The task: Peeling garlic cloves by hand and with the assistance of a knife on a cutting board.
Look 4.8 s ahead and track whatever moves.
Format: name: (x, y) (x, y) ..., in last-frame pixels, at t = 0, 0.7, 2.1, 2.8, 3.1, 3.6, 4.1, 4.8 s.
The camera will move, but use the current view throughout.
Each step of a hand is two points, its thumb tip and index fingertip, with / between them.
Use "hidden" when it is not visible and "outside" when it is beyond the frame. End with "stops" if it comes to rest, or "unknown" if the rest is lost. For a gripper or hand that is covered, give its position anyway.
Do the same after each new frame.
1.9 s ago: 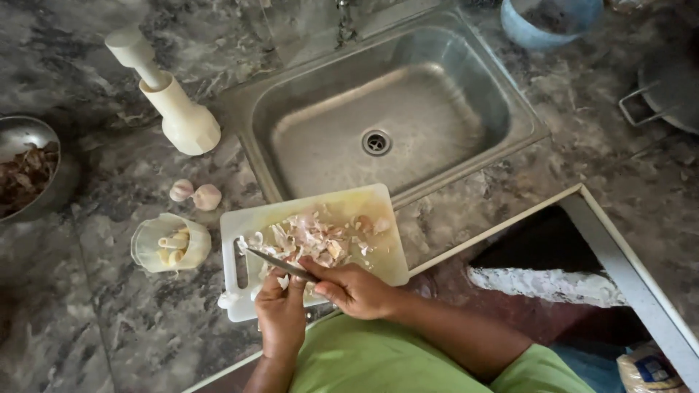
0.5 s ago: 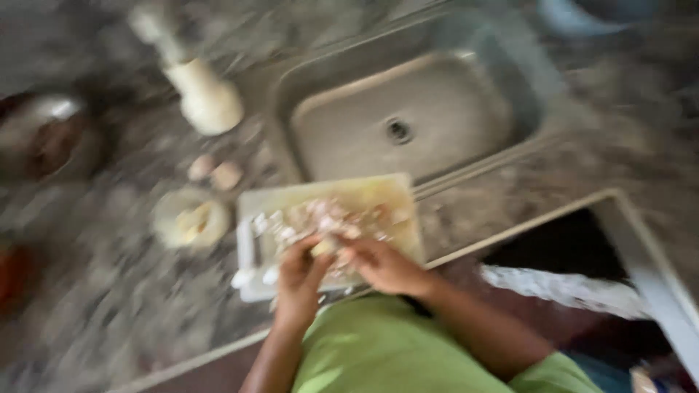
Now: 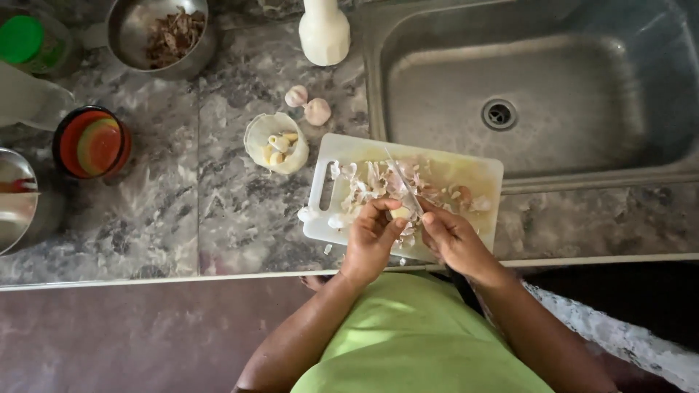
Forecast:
black-handled kitchen knife: (422, 214) (416, 224) (447, 234) (484, 234) (478, 246) (425, 231) (411, 236) (419, 227)
garlic clove: hidden hidden hidden hidden (421, 210) (403, 218) stops
left hand: (404, 221)/(397, 204) (404, 219)/(396, 208) (290, 157)/(273, 128) (429, 213)/(435, 202) (432, 223)/(422, 200) (415, 224)/(417, 200) (402, 235)/(400, 221) (406, 232)/(401, 205)
right hand: (428, 214)/(410, 196) (419, 230)/(409, 206) (443, 203)/(438, 224) (471, 227)/(469, 225) (472, 240)/(470, 232) (428, 239)/(420, 204) (408, 244)/(407, 211) (408, 221)/(407, 216)

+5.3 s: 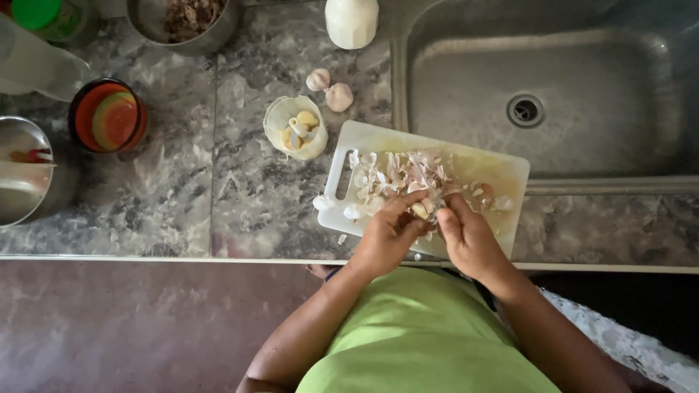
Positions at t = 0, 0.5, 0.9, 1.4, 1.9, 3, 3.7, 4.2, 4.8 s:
black-handled kitchen knife: (446, 218) (460, 214) (448, 215) (448, 218) (431, 232) (442, 221) (427, 231) (431, 238) (437, 231)
garlic clove: (421, 210) (391, 216) (402, 216) (421, 211) (397, 207) (404, 205) (405, 212) (411, 222) (416, 220)
left hand: (423, 223)/(426, 192) (405, 216)/(408, 190) (432, 217)/(420, 194) (419, 209)/(416, 203) (404, 208)/(406, 199) (410, 214)/(403, 196) (414, 219)/(405, 207) (415, 226)/(401, 192) (422, 230)/(411, 194)
right hand: (443, 212)/(437, 215) (464, 202)/(453, 220) (447, 207)/(440, 206) (453, 219)/(435, 217) (433, 238)/(427, 201) (440, 234)/(435, 200) (433, 237)/(416, 215) (440, 243)/(421, 217) (444, 236)/(423, 216)

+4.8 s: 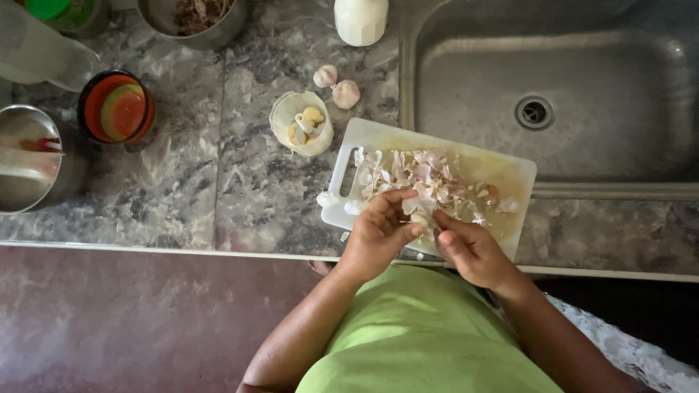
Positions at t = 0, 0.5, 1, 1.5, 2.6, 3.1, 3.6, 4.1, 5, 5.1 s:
black-handled kitchen knife: (439, 231) (438, 227) (428, 229) (436, 235) (432, 234) (432, 238) (441, 232) (462, 220) (504, 209) (500, 224)
garlic clove: (418, 219) (417, 220) (407, 214) (409, 215) (415, 219) (406, 216) (412, 219) (337, 181) hidden hidden
garlic clove: (354, 206) (354, 206) (354, 206) (354, 206) (354, 206) (354, 206) (354, 206) (354, 206) (385, 203) (389, 203)
left hand: (424, 230)/(414, 193) (420, 229)/(405, 199) (421, 218)/(400, 203) (411, 216)/(404, 202) (425, 227)/(417, 210) (412, 214)/(406, 206) (413, 222)/(410, 211) (353, 177)/(347, 185) (376, 202)/(391, 190) (382, 195)/(387, 188)
right hand: (446, 237)/(426, 216) (444, 229)/(426, 207) (432, 239)/(425, 209) (439, 243)/(423, 215) (437, 242)/(425, 220) (436, 250)/(432, 217) (441, 238)/(441, 257) (459, 216)/(462, 248) (503, 205)/(477, 181) (498, 197)/(471, 199)

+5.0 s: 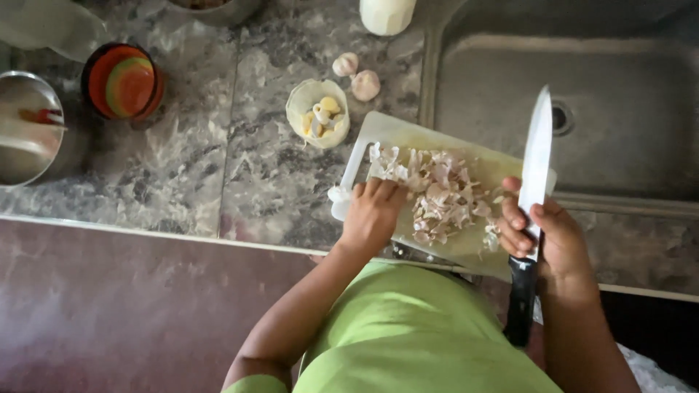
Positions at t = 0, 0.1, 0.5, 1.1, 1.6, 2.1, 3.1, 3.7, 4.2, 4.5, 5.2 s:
black-handled kitchen knife: (531, 218) (523, 234) (468, 238) (436, 244) (438, 241) (441, 223) (441, 230) (469, 225) (439, 236) (445, 233) (464, 229)
garlic clove: (402, 202) (405, 201) (419, 200) (418, 210) (421, 213) (408, 200) (417, 204) (422, 221) (425, 210) (420, 213) (423, 223)
left hand: (389, 199)/(407, 187) (398, 193)/(404, 185) (404, 195)/(419, 188) (418, 218)/(416, 199) (424, 220)/(422, 202) (409, 203)/(408, 193) (415, 205)/(415, 191) (428, 225)/(427, 204) (424, 213)/(417, 206) (422, 213)/(418, 206) (433, 239)/(426, 209)
right hand: (531, 214)/(503, 187) (525, 206)/(494, 205) (472, 245)/(451, 201) (438, 251)/(430, 207) (435, 250)/(431, 202) (447, 228)/(438, 195) (446, 233)/(427, 204) (467, 228)/(455, 199) (437, 248)/(435, 201) (443, 242)/(434, 209) (466, 233)/(440, 212)

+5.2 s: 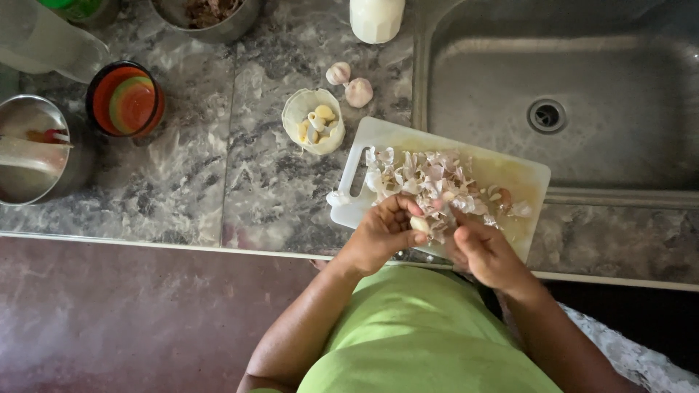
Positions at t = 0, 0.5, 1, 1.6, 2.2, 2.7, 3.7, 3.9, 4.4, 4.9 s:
black-handled kitchen knife: (459, 227) (435, 240) (433, 236) (442, 234) (435, 232) (473, 224) (501, 247) (495, 248) (497, 252) (487, 245)
garlic clove: (419, 224) (419, 211) (418, 211) (419, 216) (421, 217) (401, 209) hidden hidden hidden hidden
left hand: (429, 238)/(421, 209) (417, 219)/(419, 201) (420, 217)/(418, 203) (423, 221)/(421, 201) (428, 221)/(419, 204) (400, 212)/(401, 191) (409, 198)/(412, 197) (421, 194)/(429, 191) (437, 198)/(444, 197) (440, 196)/(439, 194)
right hand: (461, 231)/(434, 212) (434, 251)/(429, 206) (435, 245)/(425, 211) (451, 245)/(437, 208) (437, 244)/(427, 211) (476, 221)/(452, 208) (490, 226)/(495, 220) (485, 232)/(485, 220) (489, 240)/(487, 223) (481, 252)/(483, 231)

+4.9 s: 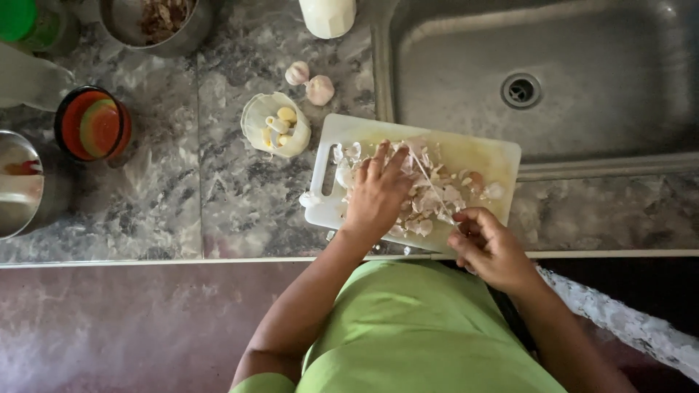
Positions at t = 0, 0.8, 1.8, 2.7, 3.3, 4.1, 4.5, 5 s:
black-handled kitchen knife: (461, 231) (449, 222) (422, 220) (430, 225) (409, 229) (425, 224) (431, 220) (442, 217)
garlic clove: hidden (407, 199) (406, 204) (396, 213) (396, 204) (403, 204) (398, 204) (411, 198)
left hand: (408, 187)/(408, 185) (416, 203)/(414, 193) (420, 216)/(407, 195) (401, 211)/(402, 196) (394, 208)/(393, 197) (401, 207)/(400, 192) (399, 209)/(390, 197) (410, 204)/(402, 196)
right hand: (454, 239)/(456, 218) (441, 228)/(431, 200) (422, 228)/(414, 196) (434, 238)/(426, 196) (413, 239)/(402, 202) (432, 225)/(415, 198) (437, 231)/(424, 198) (444, 226)/(435, 197)

